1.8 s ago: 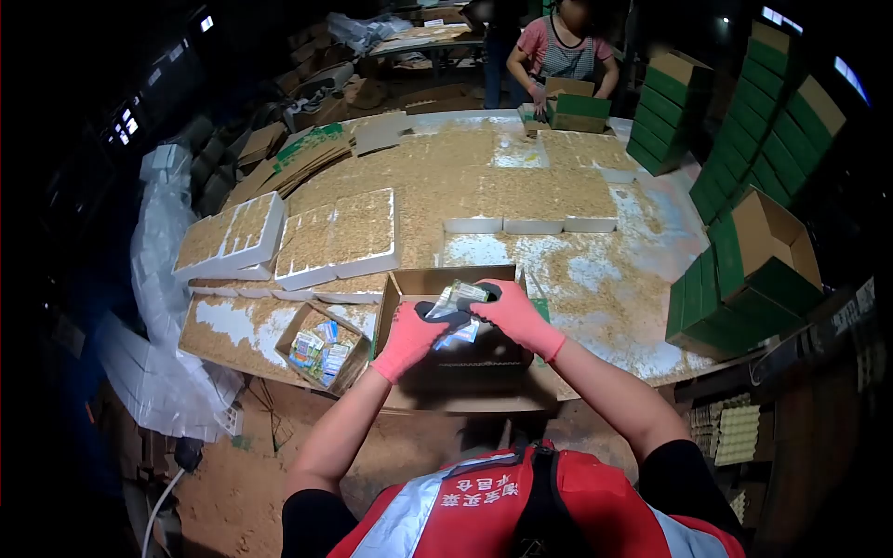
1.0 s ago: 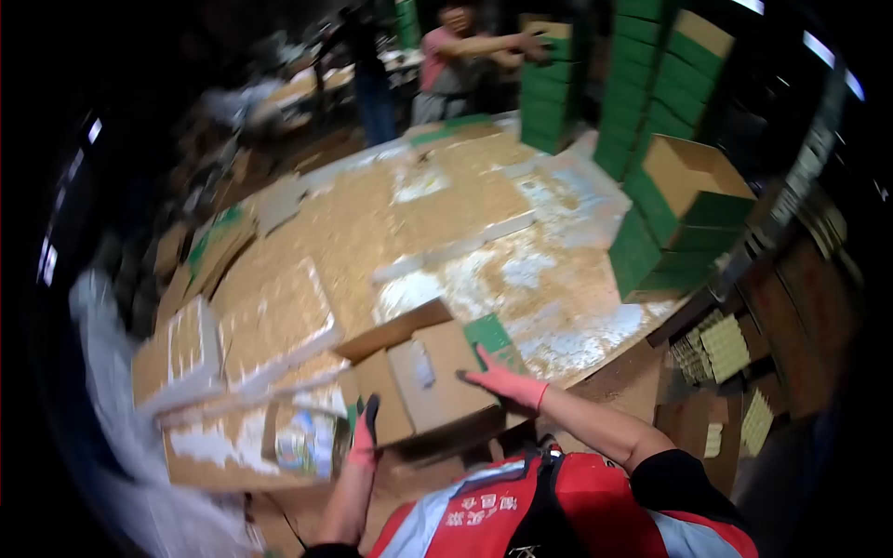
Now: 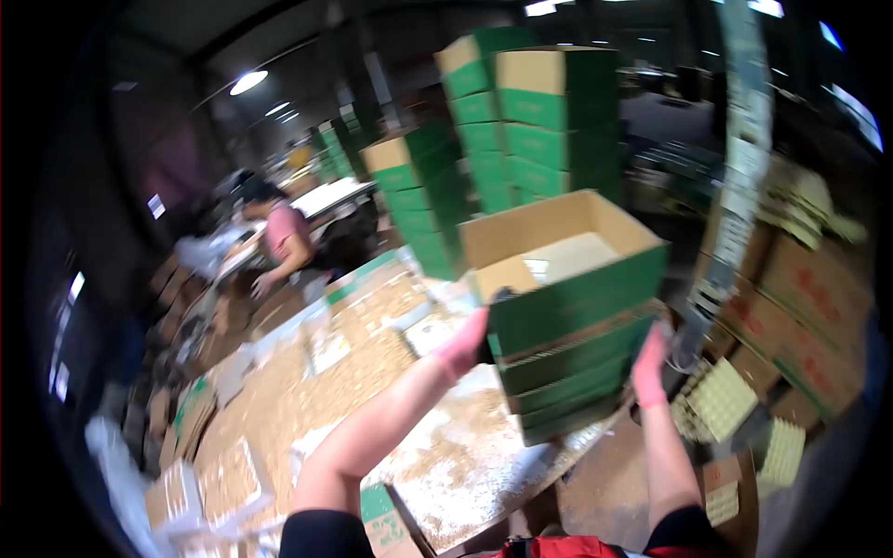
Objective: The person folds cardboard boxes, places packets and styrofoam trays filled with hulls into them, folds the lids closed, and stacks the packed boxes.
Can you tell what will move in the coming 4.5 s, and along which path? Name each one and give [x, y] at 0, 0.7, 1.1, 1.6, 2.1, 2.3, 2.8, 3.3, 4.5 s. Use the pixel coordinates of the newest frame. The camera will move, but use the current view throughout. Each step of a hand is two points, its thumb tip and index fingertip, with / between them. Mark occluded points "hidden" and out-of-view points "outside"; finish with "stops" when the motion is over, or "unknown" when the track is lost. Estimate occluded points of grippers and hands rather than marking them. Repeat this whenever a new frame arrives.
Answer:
green cardboard box: [388, 527] [335, 548] [300, 548] [302, 515] [310, 551] [303, 544] [301, 541] [296, 545] [312, 546]
styrofoam tray of hulls: [287, 428] [287, 428] [287, 428] [287, 428] [287, 428] [287, 428] [287, 428] [287, 428] [353, 451]
left hand: [503, 291]/[525, 303] outside outside/[263, 542] outside [283, 537]/[267, 519] [294, 547]/[289, 530] [252, 554]/[240, 534] [244, 555]/[252, 551] [267, 552]/[264, 542]
right hand: [657, 328]/[656, 323] outside outside/[296, 541] [253, 494]/[243, 479] [290, 524]/[288, 511] [268, 513]/[259, 491] [318, 529]/[321, 512] outside [369, 432]/[380, 420]

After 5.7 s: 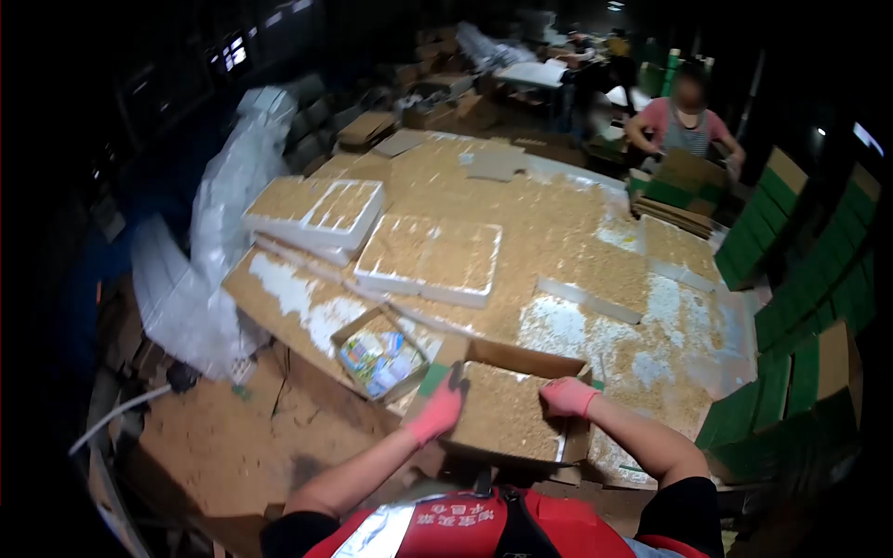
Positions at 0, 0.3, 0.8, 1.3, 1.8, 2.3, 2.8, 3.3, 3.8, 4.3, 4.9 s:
styrofoam tray of hulls: [509, 412] [504, 410] [493, 403] [481, 395] stops
stack of cardboard sheets: [366, 130] [366, 130] [366, 130] [366, 130] [366, 130] [372, 128] [363, 140] [487, 222] [501, 242] stops
cardboard sheet: hidden hidden hidden hidden hidden hidden hidden hidden [516, 242] [536, 254] [506, 426]
left hand: [463, 385]/[455, 367] [464, 388]/[453, 369] [255, 319]/[265, 317] [236, 212]/[242, 204] [262, 188]/[268, 188] [268, 202]/[273, 197] [264, 211]/[269, 199] [245, 183]/[244, 173] [303, 244]/[312, 221] [347, 353]/[361, 335] [462, 406]/[467, 380]
right hand: [547, 414]/[552, 401] [549, 410]/[551, 398] [320, 273]/[326, 260] [315, 192]/[321, 182] [338, 147]/[355, 149] [381, 133]/[380, 138] [373, 128]/[373, 131] [493, 219]/[492, 229] [536, 256]/[540, 257] [590, 258]/[596, 258] [584, 423]/[580, 418]

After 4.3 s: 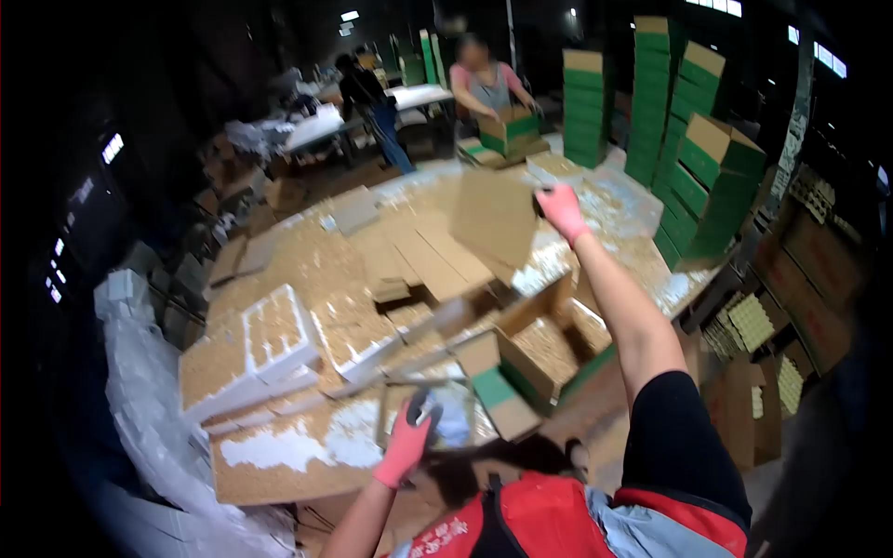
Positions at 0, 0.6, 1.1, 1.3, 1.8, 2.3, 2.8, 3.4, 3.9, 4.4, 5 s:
green cardboard box: [555, 346] [567, 331] [563, 334] [563, 334] [563, 334] [556, 337] [637, 223] [737, 123] [722, 125] stops
green cardboard box: [495, 388] [495, 388] [495, 388] [495, 388] [495, 388] [495, 388] [495, 388] [495, 388] [547, 354] [561, 339] [560, 319]
cardboard sheet: [495, 219] [581, 345] [582, 310] [579, 326] [575, 308] [546, 341] hidden hidden hidden hidden hidden
small printed packet: hidden hidden hidden [427, 410] [579, 324] [567, 358] hidden hidden hidden hidden hidden
left hand: [439, 412]/[427, 391] [556, 350]/[532, 340] [446, 401]/[431, 406] [436, 412]/[424, 415] [560, 340]/[558, 332] [539, 368]/[521, 361] [621, 236]/[622, 239] [722, 121]/[718, 134] [570, 321]/[551, 320] [602, 318]/[593, 293] [604, 332]/[606, 320]
right hand: [538, 190]/[537, 189] [616, 294]/[611, 295] [620, 322]/[613, 323] [628, 327]/[627, 327] [612, 327]/[593, 317] [597, 322]/[590, 311] [716, 180]/[712, 164] [759, 182]/[754, 180] [653, 333]/[628, 307] [644, 283]/[625, 276] [571, 238]/[567, 233]

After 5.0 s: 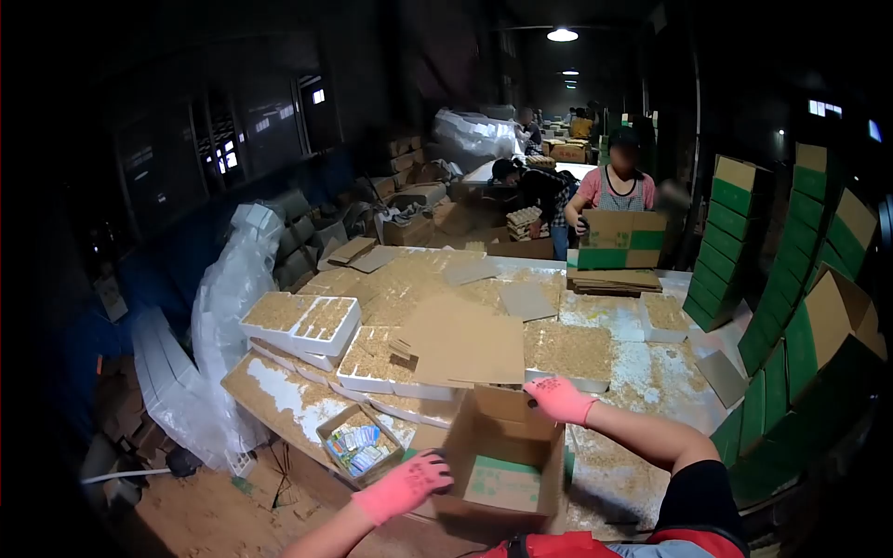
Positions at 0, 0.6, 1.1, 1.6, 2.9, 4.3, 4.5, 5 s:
green cardboard box: [502, 463] [469, 470] [459, 479] [491, 468] [464, 477] [477, 463] stops
styrofoam tray of hulls: [568, 354] [568, 354] [568, 354] [568, 354] [598, 347] [476, 472] stops
cardboard sheet: hidden [549, 386] [549, 386] [549, 386] [549, 386] [549, 386] [610, 427] [549, 391]
left hand: [427, 488]/[448, 486] [461, 458]/[462, 446] [483, 501]/[470, 455] [435, 510]/[438, 504] [421, 457]/[416, 450] [424, 429]/[430, 433] [420, 436]/[424, 434] [363, 454]/[350, 446]
right hand: [534, 403]/[535, 396] [500, 436]/[496, 412] [498, 430]/[508, 406] [461, 498]/[475, 484] [629, 357]/[635, 354] [510, 425]/[515, 411] [581, 434]/[610, 417] [553, 419]/[545, 402]

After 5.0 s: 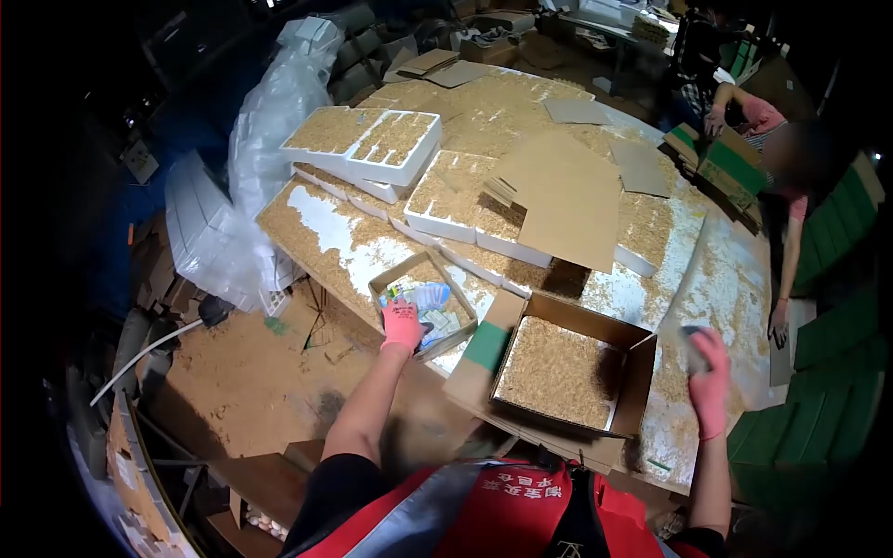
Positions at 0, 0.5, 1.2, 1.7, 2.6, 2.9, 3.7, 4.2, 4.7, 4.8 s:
green cardboard box: [572, 370] [572, 370] [572, 370] [630, 390] hidden hidden hidden hidden hidden hidden
green cardboard box: [484, 349] [484, 349] [484, 349] hidden hidden hidden hidden hidden [619, 350] [602, 349]
cardboard sheet: [684, 314] [564, 375] [579, 374] hidden hidden hidden hidden hidden hidden hidden
small printed packet: hidden [408, 302] [563, 371] hidden hidden hidden hidden hidden hidden hidden
left hand: [427, 325]/[411, 312] [396, 301]/[389, 291] [493, 344]/[500, 330] [595, 368]/[603, 372] unknown
right hand: [687, 359]/[690, 337] [626, 378]/[614, 362] [655, 378]/[654, 363] [686, 411]/[697, 380] unknown

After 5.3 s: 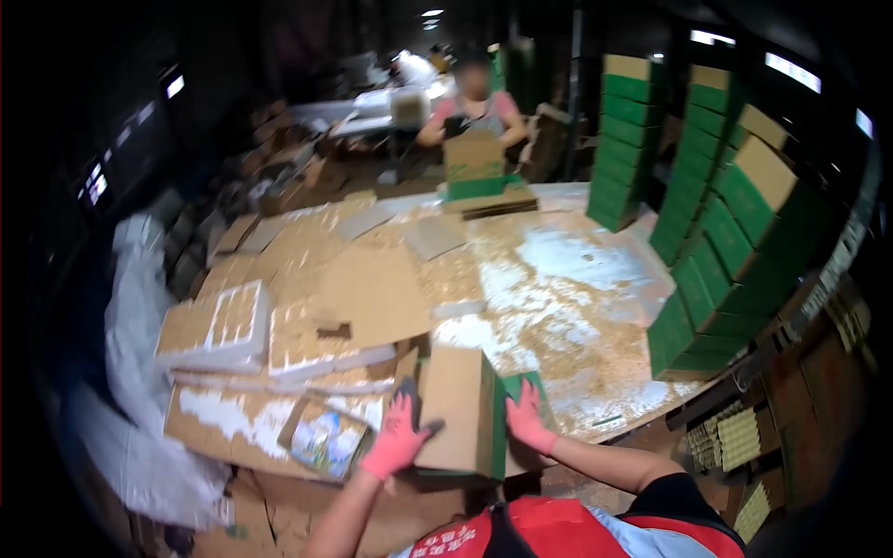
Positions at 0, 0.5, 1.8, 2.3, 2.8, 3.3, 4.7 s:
green cardboard box: [453, 414] [445, 414] [424, 398] [452, 395] [452, 395] [452, 395] [446, 400]
styrofoam tray of hulls: [452, 283] [452, 283] [503, 370] [446, 402] [443, 394] hidden hidden
cardboard sheet: hidden hidden hidden hidden [382, 267] [440, 403] [446, 415]
left hand: [433, 427]/[407, 393] [366, 452]/[366, 447] [412, 381]/[422, 385] [394, 394]/[387, 388] [398, 315]/[405, 302] [406, 401]/[415, 389] [407, 408]/[413, 405]
right hand: [500, 405]/[511, 383] [473, 460]/[445, 448] [541, 326]/[524, 324] [468, 419]/[464, 397] [471, 397]/[468, 382] [464, 411]/[442, 396] [492, 398]/[499, 376]

